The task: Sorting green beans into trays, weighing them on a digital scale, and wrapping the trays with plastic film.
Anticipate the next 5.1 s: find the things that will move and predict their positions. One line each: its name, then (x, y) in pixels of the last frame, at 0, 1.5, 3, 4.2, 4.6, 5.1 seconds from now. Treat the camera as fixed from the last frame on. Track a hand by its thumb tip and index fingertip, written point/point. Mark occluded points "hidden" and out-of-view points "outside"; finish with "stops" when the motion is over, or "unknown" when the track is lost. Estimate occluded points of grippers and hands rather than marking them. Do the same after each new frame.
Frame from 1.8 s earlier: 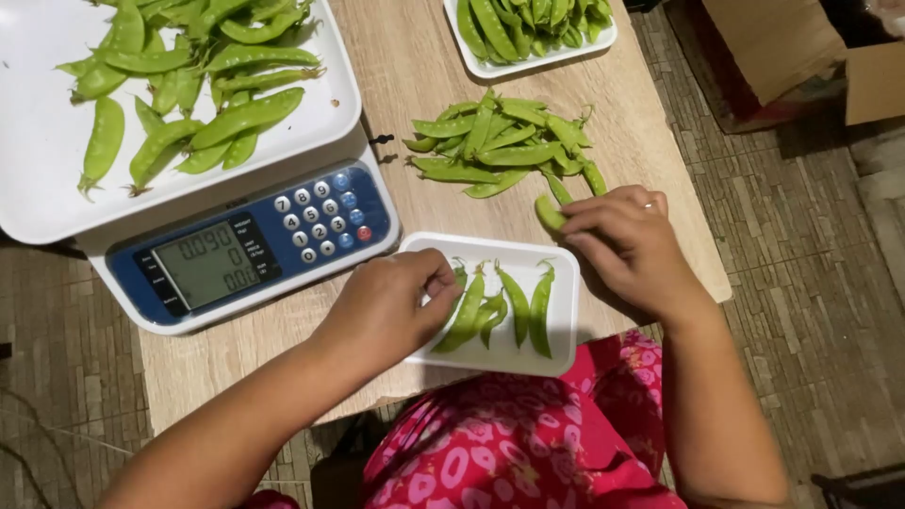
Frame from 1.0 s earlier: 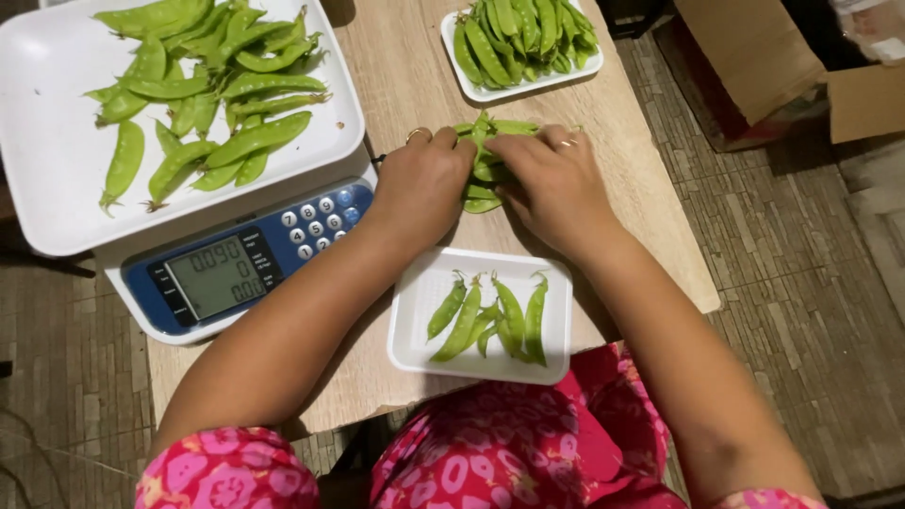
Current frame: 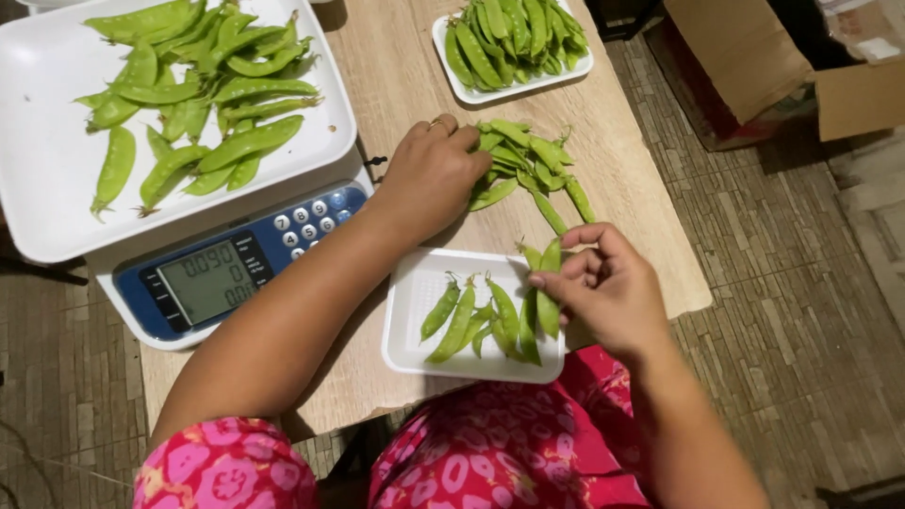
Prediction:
green pea pod: (547, 287) (530, 300) (530, 300) hidden hidden hidden
left hand: (471, 162)/(480, 165) (465, 376)/(445, 364) (433, 294)/(420, 304) (418, 254)/(417, 249) (429, 182)/(431, 184) (445, 199)/(444, 194)
right hand: (536, 284)/(562, 245) (563, 281)/(576, 288) (535, 258)/(540, 247) (481, 230)/(479, 222) (487, 202)/(504, 189) (493, 155)/(485, 140)

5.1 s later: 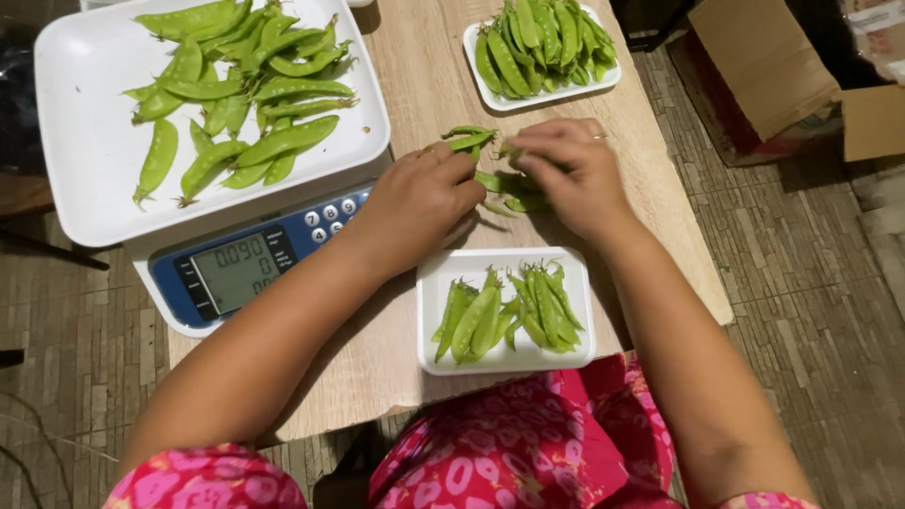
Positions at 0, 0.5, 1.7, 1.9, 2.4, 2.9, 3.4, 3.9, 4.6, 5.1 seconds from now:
green pea pod: hidden (468, 155) (499, 251) (493, 290) hidden hidden hidden hidden hidden hidden
green pea pod: hidden hidden (548, 272) (531, 312) (533, 309) (533, 309) hidden hidden hidden hidden
green pea pod: hidden (456, 140) (456, 140) (456, 140) (476, 144) (457, 222) (436, 309) hidden hidden hidden
green pea pod: hidden (492, 181) (492, 181) (492, 181) (492, 181) (493, 202) (491, 306) (460, 302) (457, 308) hidden
left hand: (472, 203)/(472, 198) (487, 312)/(475, 316) (486, 279)/(485, 255) (492, 334)/(488, 312) (468, 186)/(471, 183) (471, 155)/(468, 155) (422, 300)/(427, 280) (437, 284)/(434, 280) (463, 142)/(472, 147) (531, 338)/(523, 330)
right hand: (522, 162)/(514, 146) (503, 314)/(509, 299) (556, 280)/(555, 229) (532, 323)/(536, 286) (514, 207)/(519, 197) (509, 202)/(506, 192) (498, 329)/(496, 314) (463, 303)/(477, 297) (532, 151)/(517, 143) (561, 153)/(559, 146)

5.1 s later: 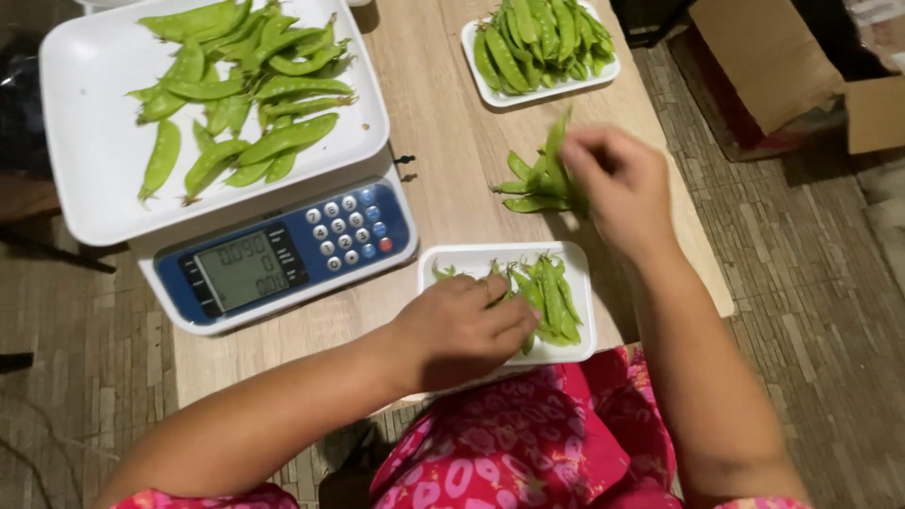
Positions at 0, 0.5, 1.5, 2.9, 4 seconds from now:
left hand: (531, 332)/(524, 324) (508, 286)/(508, 280) (466, 180)/(475, 178) (560, 376)/(569, 250) (515, 214)/(508, 215)
right hand: (560, 147)/(557, 141) (546, 278)/(554, 266) (571, 147)/(563, 146) (578, 317)/(580, 297) (544, 182)/(546, 164)

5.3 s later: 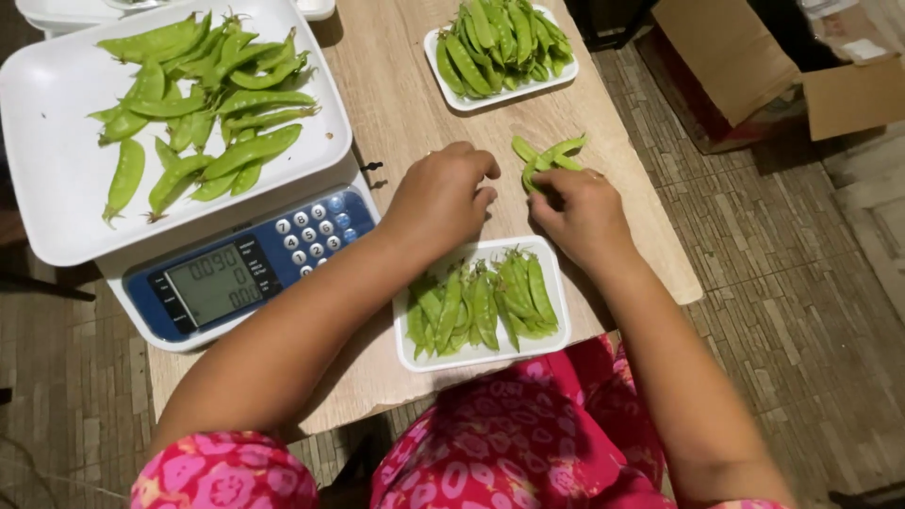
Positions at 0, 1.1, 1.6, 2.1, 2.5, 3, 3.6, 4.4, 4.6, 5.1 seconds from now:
green pea pod: hidden hidden hidden hidden (553, 161) (553, 161) (554, 196) (554, 237) (557, 239) (536, 254)
green pea pod: hidden (594, 184) (594, 184) (594, 184) (594, 184) (594, 184) (594, 184) (594, 184) (594, 184) (596, 207)
green pea pod: hidden (559, 181) (559, 181) (559, 181) (559, 181) (565, 176) (582, 233) (539, 288) (543, 290) hidden
left hand: (488, 192)/(491, 179) (433, 304)/(433, 284) (430, 303)/(423, 296) (504, 359)/(508, 263) (520, 349)/(480, 234) (500, 272)/(499, 232) (564, 195)/(558, 190) (523, 228)/(533, 222) (530, 231)/(536, 222) (514, 233)/(515, 229)
right hand: (528, 195)/(533, 182) (527, 288)/(513, 301) (510, 232)/(501, 231) (549, 169)/(542, 169) (500, 288)/(491, 295) (562, 202)/(582, 184) (585, 254)/(596, 228) (541, 323)/(547, 292) (598, 255)/(593, 251) (601, 214)/(603, 201)

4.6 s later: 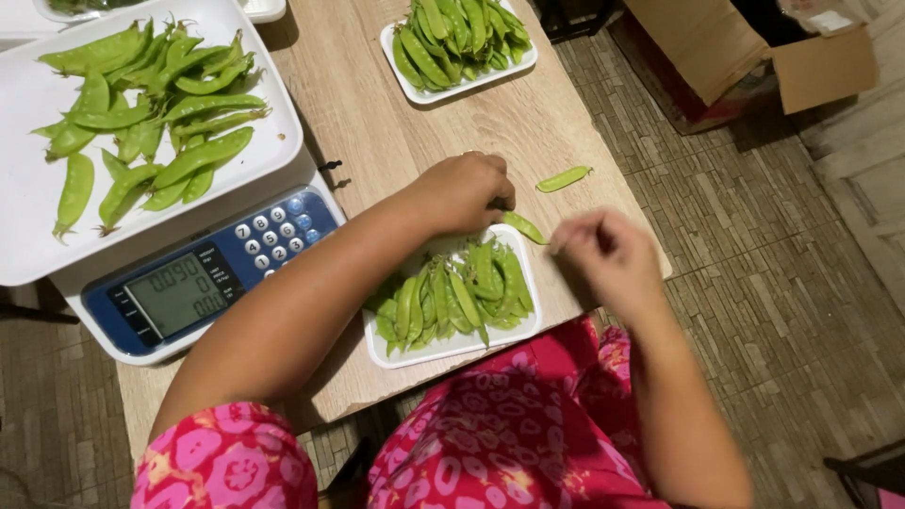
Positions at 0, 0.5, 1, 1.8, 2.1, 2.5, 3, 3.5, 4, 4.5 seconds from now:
green pea pod: (523, 226) (498, 241) (485, 275) hidden hidden hidden hidden hidden hidden hidden
green pea pod: (563, 178) (559, 191) (505, 270) hidden hidden hidden hidden hidden hidden hidden
handful of green pea pods: (201, 103) (201, 103) (201, 103) (201, 103) (201, 103) (201, 103) (201, 103) (186, 104) (206, 70) (447, 80)
left hand: (496, 220)/(502, 210) (474, 221)/(475, 218) (463, 259)/(471, 264) (379, 206)/(404, 204) (362, 258)/(368, 252) (377, 280)/(387, 271) (378, 267)/(394, 242) (243, 146)/(194, 32) (172, 74)/(194, 37) (388, 92)/(441, 70)
right hand: (561, 238)/(556, 234) (565, 198)/(566, 184) (513, 293)/(515, 257) (514, 294)/(492, 278) (493, 306)/(484, 282) (529, 299)/(525, 282) (531, 303)/(543, 265) (521, 309)/(534, 263) (519, 311)/(533, 265) (524, 304)/(537, 263)

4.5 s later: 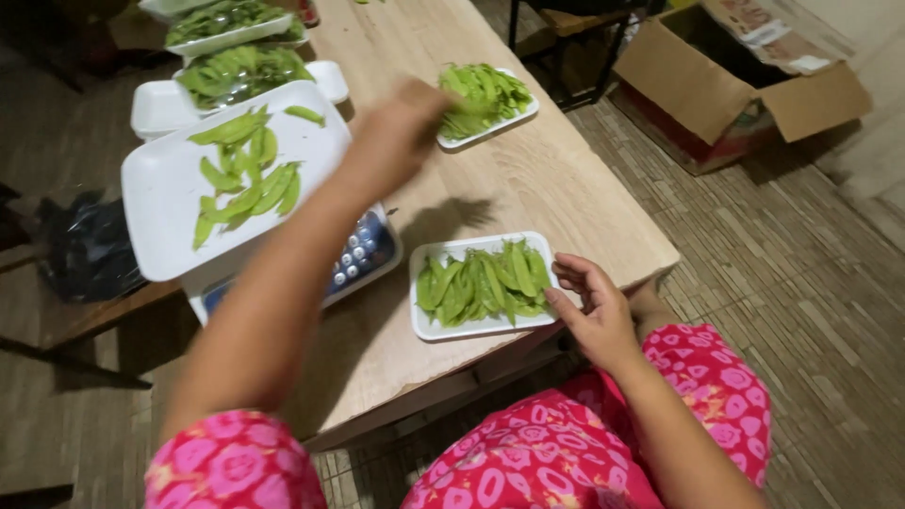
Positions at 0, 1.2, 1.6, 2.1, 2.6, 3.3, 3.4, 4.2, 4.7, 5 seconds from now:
handful of green pea pods: (470, 107) (492, 180) stops
green pea pod: hidden hidden (535, 181) (542, 241) (524, 274) hidden hidden hidden hidden hidden
green pea pod: hidden hidden (480, 203) (470, 218) (456, 215) (499, 232) (501, 227) hidden hidden hidden
left hand: (428, 127)/(465, 106) (478, 232)/(471, 222) (480, 202)/(481, 180) (478, 213)/(488, 191) (451, 204)/(478, 195) (494, 231)/(515, 229) (494, 227)/(512, 228) (469, 225)/(456, 219) (440, 202)/(438, 206) (452, 198)/(453, 200)
right hand: (550, 292)/(558, 258) (525, 208)/(528, 198) (560, 184)/(566, 178) (560, 248)/(575, 229) (531, 248)/(529, 233) (520, 262)/(523, 239) (522, 275)/(530, 248) (511, 246)/(517, 246) (483, 219)/(486, 216) (517, 212)/(512, 185)

